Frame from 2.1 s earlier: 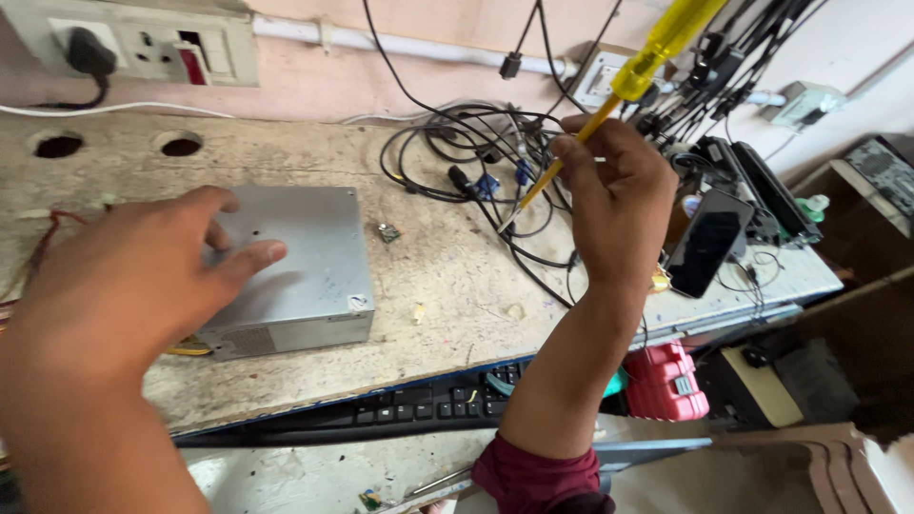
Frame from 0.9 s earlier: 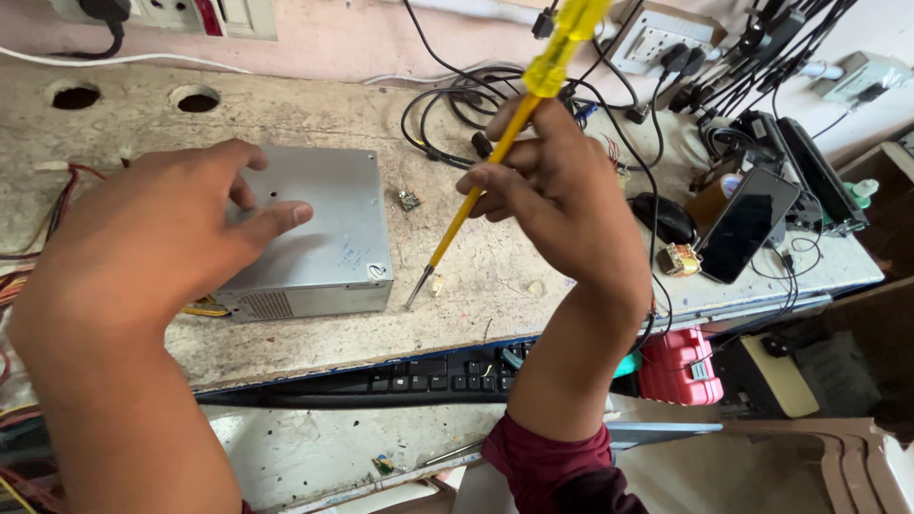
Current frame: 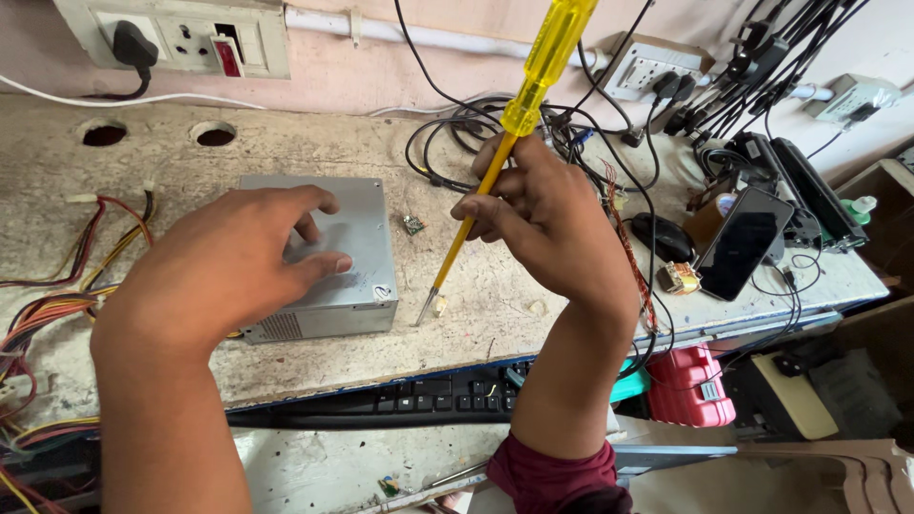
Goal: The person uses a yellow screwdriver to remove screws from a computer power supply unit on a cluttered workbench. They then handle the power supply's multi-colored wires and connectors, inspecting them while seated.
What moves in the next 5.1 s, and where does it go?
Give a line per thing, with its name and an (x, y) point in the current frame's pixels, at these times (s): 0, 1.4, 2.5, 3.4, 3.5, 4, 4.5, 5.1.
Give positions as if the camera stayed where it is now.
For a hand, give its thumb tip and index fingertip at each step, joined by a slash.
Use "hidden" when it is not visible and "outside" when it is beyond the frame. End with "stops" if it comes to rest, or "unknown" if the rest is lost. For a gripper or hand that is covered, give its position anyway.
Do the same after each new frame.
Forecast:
yellow screwdriver: (498, 158) (661, 120) (507, 70) (488, 75) (480, 74) (462, 79) (441, 81) (461, 84)
left hand: (345, 265)/(328, 205) (370, 259)/(366, 242) (366, 288)/(364, 216) (401, 298)/(265, 255) (396, 295)/(282, 262) (400, 298)/(306, 293) stops
right hand: (475, 200)/(486, 166) (639, 117)/(697, 60) (457, 138)/(479, 62) (433, 150)/(438, 87) (429, 156)/(437, 90) (413, 163)/(419, 103) (406, 164)/(404, 130) (407, 177)/(407, 147)

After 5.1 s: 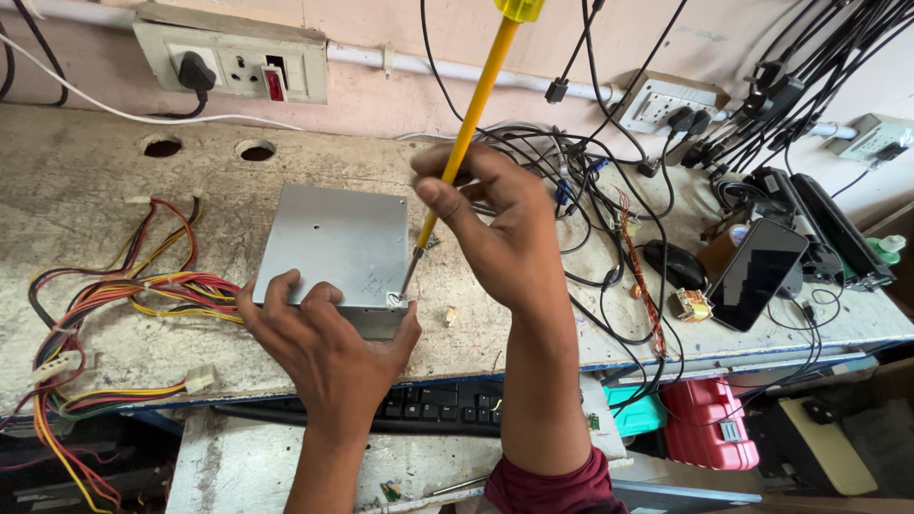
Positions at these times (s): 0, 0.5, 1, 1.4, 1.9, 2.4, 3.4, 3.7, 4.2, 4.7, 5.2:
yellow screwdriver: (474, 111) (397, 111) (393, 108) (414, 108) (391, 111) (389, 113) (385, 115) (459, 117) (394, 117) (411, 118) (395, 124)
right hand: (424, 190)/(425, 165) (390, 200)/(400, 175) (389, 189)/(397, 173) (388, 188)/(390, 150) (413, 185)/(387, 142) (393, 183)/(373, 152) (387, 195)/(384, 162) (396, 203)/(424, 170) (399, 194)/(385, 165) (392, 190)/(398, 160) (406, 186)/(388, 153)

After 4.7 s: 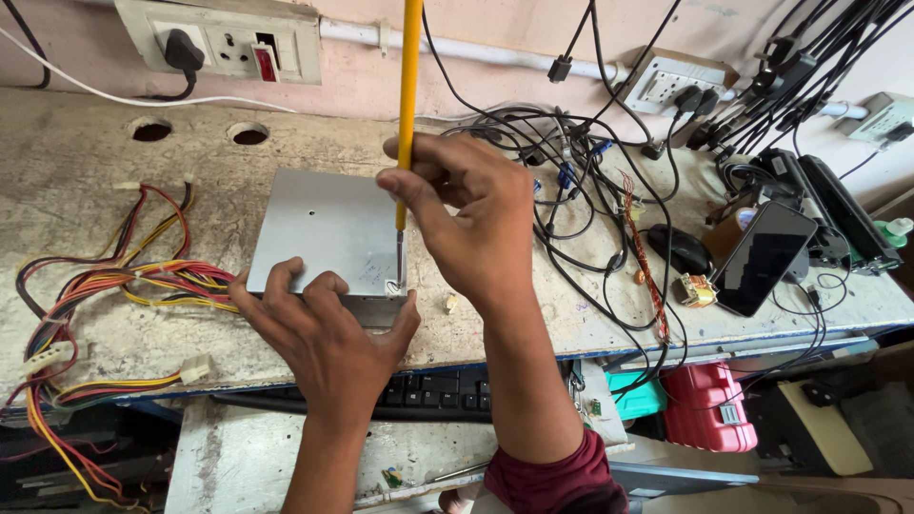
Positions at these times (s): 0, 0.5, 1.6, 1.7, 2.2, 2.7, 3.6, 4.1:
yellow screwdriver: (408, 97) (392, 104) (397, 113) (399, 113) (397, 102) (398, 101) (417, 103) (524, 153)
right hand: (389, 174)/(395, 143) (404, 170)/(384, 135) (354, 199)/(373, 158) (365, 190)/(375, 142) (367, 176)/(375, 134) (367, 179)/(372, 134) (419, 160)/(412, 111) (514, 148)/(511, 130)

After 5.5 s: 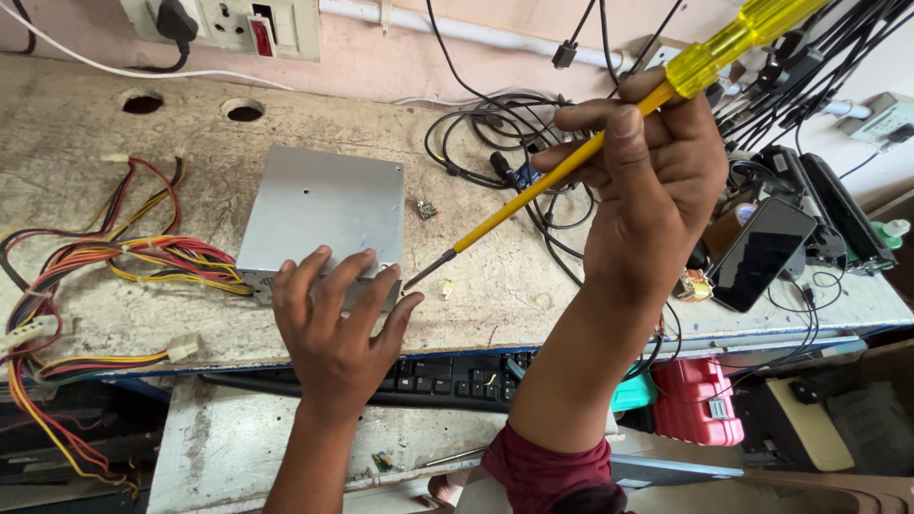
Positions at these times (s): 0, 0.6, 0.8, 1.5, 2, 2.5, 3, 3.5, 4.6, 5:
yellow screwdriver: (607, 137) (611, 143) (610, 147) (538, 139) (522, 120) (569, 99) (533, 100) (530, 98) (471, 98) (462, 100)
left hand: (414, 296)/(393, 278) (414, 302)/(393, 294) (417, 305)/(392, 300) (410, 299)/(387, 303) (421, 309)/(379, 298) (407, 283)/(250, 248) (416, 283)/(234, 240) (404, 288)/(284, 250) (406, 290)/(302, 266) (405, 292)/(302, 263)
right hand: (629, 109)/(619, 100) (643, 110)/(634, 100) (646, 113)/(635, 102) (491, 174)/(490, 128) (468, 168)/(486, 92) (519, 127)/(572, 50) (483, 135)/(529, 44) (472, 138)/(519, 55) (415, 147)/(439, 123) (429, 163)/(408, 123)

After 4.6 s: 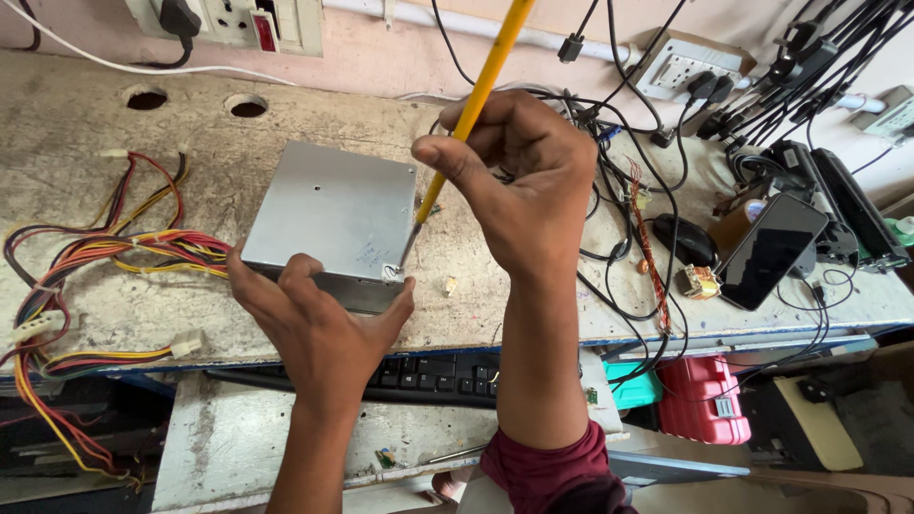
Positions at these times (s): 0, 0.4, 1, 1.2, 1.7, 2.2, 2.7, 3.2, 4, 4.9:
yellow screwdriver: (480, 91) (470, 93) (455, 90) (457, 93) (386, 97) (432, 92) (420, 91) (442, 94) (478, 93) (455, 100)
right hand: (422, 141)/(446, 116) (436, 157)/(415, 116) (415, 130)/(425, 103) (429, 119)/(432, 84) (389, 150)/(378, 121) (416, 136)/(405, 111) (386, 168)/(407, 131) (421, 170)/(423, 134) (424, 181)/(409, 140) (407, 184)/(416, 162)

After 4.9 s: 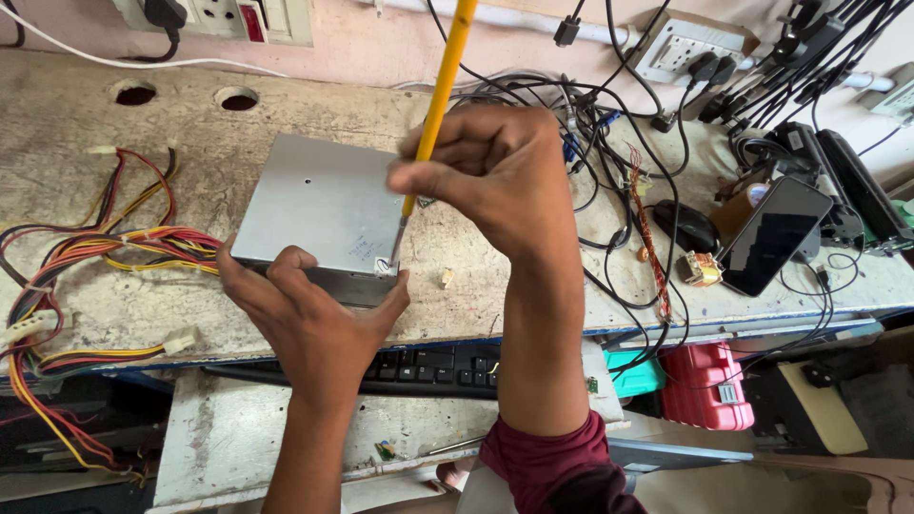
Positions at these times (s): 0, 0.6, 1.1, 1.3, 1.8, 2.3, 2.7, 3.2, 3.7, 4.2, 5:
yellow screwdriver: (444, 83) (422, 84) (426, 99) (380, 109) (398, 124) (477, 169) (497, 158) (620, 137) (679, 129) (642, 96) (638, 120)
gray metal power supply with colored wires: (321, 214) (319, 211) (314, 207) (313, 201) (313, 205) (309, 221) (302, 232) (264, 220) stops
left hand: (406, 277)/(302, 257) (406, 275)/(300, 255) (389, 286)/(288, 265) (383, 288)/(278, 260) (395, 282)/(287, 260) (376, 281)/(282, 259) (303, 312)/(253, 233) (188, 278)/(98, 250) (190, 276)/(159, 259) (200, 283)/(167, 271) (205, 281)/(171, 272)
right hand: (396, 173)/(405, 149) (409, 163)/(388, 141) (400, 154)/(397, 124) (395, 159)/(375, 126) (389, 167)/(387, 123) (527, 143)/(516, 135) (588, 154)/(579, 134) (637, 122)/(641, 99) (687, 97)/(671, 84) (618, 102)/(622, 91) (625, 121)/(638, 100)

